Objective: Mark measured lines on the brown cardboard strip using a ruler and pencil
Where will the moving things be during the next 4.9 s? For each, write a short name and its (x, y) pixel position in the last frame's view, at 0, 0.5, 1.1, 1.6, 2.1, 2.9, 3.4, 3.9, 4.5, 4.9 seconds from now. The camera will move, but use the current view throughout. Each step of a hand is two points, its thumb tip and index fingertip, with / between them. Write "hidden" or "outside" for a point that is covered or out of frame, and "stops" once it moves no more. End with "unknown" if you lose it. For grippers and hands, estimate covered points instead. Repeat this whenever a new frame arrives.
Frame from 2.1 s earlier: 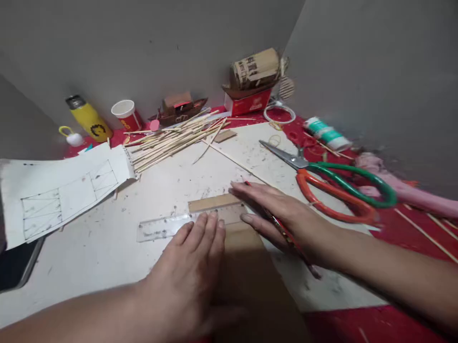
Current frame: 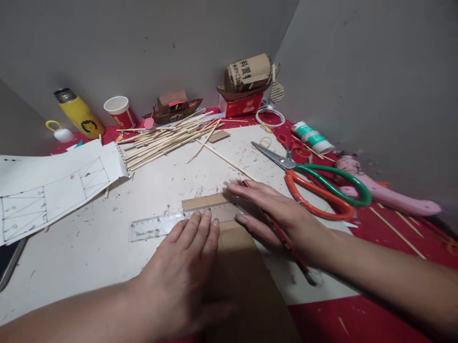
clear plastic ruler: (185, 221) (184, 221) (183, 220) (183, 222) (183, 220) (184, 219) (193, 218) (189, 222) (198, 253) (196, 248)
red pencil: (278, 231) (273, 242) (273, 243) (282, 242) (296, 220) (291, 218) (289, 217) (286, 216) (304, 216) (305, 225)
left hand: (238, 307)/(218, 225) (231, 307)/(219, 226) (234, 309)/(211, 233) (233, 309)/(209, 227) (229, 303)/(214, 224) (232, 305)/(214, 226) (196, 231)/(194, 205) (192, 227)/(195, 216) (218, 230)/(213, 241) (224, 250)/(219, 225)
right hand: (240, 215)/(225, 191) (240, 222)/(220, 207) (238, 221)/(218, 209) (241, 218)/(222, 204) (248, 194)/(233, 179) (246, 194)/(232, 180) (247, 195)/(231, 181) (248, 194)/(233, 180) (257, 189)/(241, 174) (251, 209)/(238, 182)

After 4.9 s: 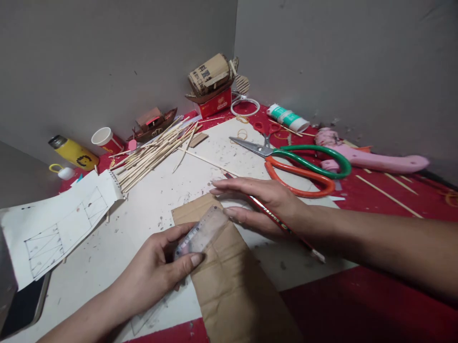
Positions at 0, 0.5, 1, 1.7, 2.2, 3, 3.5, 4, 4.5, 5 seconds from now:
clear plastic ruler: (185, 255) (186, 246) (181, 223) (186, 216) (175, 228) stops
red pencil: (272, 215) (267, 230) (257, 216) (261, 212) (261, 222) (258, 228) (268, 223) (268, 217) stops
left hand: (206, 253)/(206, 229) (200, 259)/(198, 226) (179, 232)/(178, 215) (177, 237)/(187, 216) (209, 282)/(201, 225) (219, 281)/(202, 230) (215, 280)/(201, 228) (210, 278)/(201, 227) (212, 279)/(202, 227) (215, 279)/(203, 226)
right hand: (226, 210)/(210, 188) (226, 232)/(207, 211) (223, 213)/(211, 195) (224, 202)/(215, 191) (225, 206)/(212, 199) (228, 212)/(211, 205) (226, 203)/(214, 200) (227, 200)/(214, 195) stops

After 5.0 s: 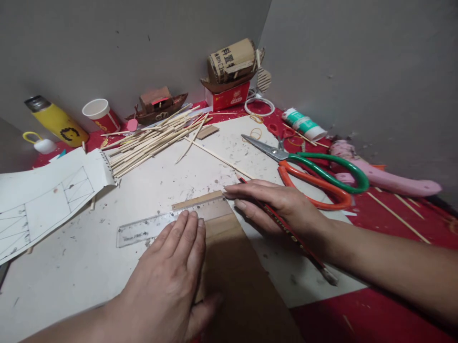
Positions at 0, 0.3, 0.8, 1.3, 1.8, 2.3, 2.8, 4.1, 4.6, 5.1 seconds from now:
red pencil: (284, 226) (283, 226) (346, 165) (256, 173) (246, 181) (246, 179) (246, 181) (247, 183) (245, 182) (308, 143)
left hand: (213, 286)/(207, 226) (216, 289)/(205, 228) (220, 294)/(206, 226) (222, 297)/(209, 230) (219, 295)/(208, 230) (220, 295)/(209, 230) (221, 296)/(209, 229) (221, 295)/(209, 227) (221, 297)/(208, 228) (221, 300)/(204, 225)
right hand: (238, 201)/(224, 192) (237, 201)/(224, 193) (247, 168)/(225, 187) (204, 196)/(210, 201) (203, 198)/(207, 205) (203, 200)/(207, 209) (202, 200)/(206, 208) (204, 199)/(205, 208) (203, 199)/(204, 206) (228, 132)/(222, 128)

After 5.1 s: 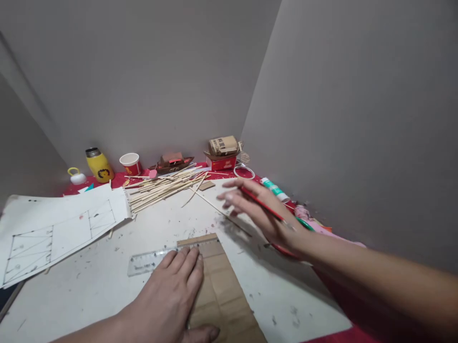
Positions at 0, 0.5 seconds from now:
red pencil: (266, 208) (222, 159)
left hand: (216, 335)/(204, 262) (198, 296)/(211, 262)
right hand: (224, 194)/(221, 189) (212, 153)/(215, 146)

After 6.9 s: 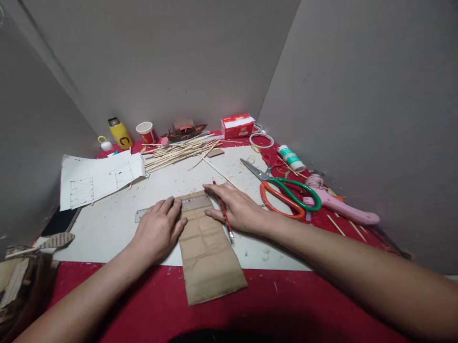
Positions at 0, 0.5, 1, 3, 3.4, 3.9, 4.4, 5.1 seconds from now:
red pencil: (223, 211) (226, 215) (228, 217) hidden (243, 207) (236, 211) (236, 211) (240, 214)
left hand: (182, 218)/(180, 201) (184, 221)/(186, 204) (201, 239)/(195, 210) (235, 252)/(208, 219) (232, 248)/(209, 208) (230, 246)/(211, 209) (227, 247)/(209, 209) (235, 249)/(211, 208)

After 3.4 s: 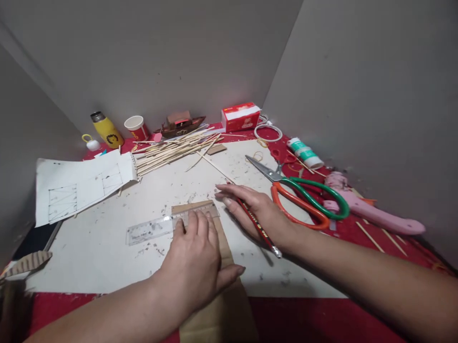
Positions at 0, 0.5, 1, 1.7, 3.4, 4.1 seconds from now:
red pencil: (253, 219) (245, 223) (243, 223) (250, 228) (242, 220) (247, 225)
left hand: (241, 268)/(210, 217) (238, 265)/(213, 219) (235, 267)/(210, 219) (245, 272)/(213, 219) (246, 278)/(210, 221) (241, 273)/(215, 220)
right hand: (225, 199)/(214, 189) (222, 206)/(208, 193) (223, 207)/(208, 195) (220, 212)/(209, 199) (218, 215)/(210, 203) (222, 206)/(208, 194)

